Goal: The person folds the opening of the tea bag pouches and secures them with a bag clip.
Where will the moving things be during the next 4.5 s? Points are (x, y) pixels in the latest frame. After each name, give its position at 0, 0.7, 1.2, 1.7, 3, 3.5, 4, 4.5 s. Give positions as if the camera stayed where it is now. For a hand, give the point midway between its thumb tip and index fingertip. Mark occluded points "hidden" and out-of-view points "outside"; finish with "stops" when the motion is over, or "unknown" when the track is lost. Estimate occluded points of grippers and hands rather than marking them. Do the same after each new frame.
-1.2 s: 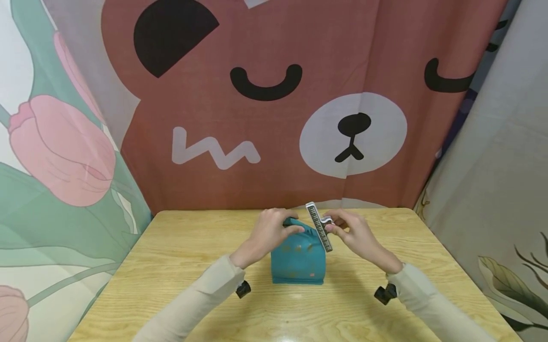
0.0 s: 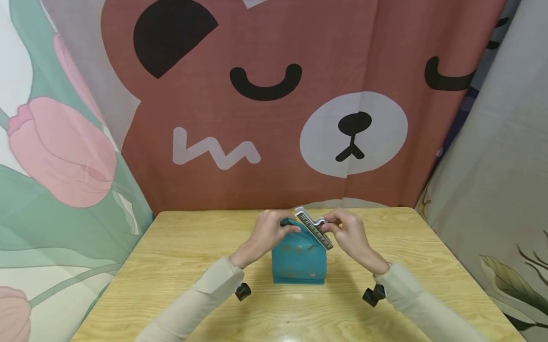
left hand: (302, 226) (298, 219) (297, 218) (296, 219) (296, 219) (297, 219) (294, 218) (292, 218)

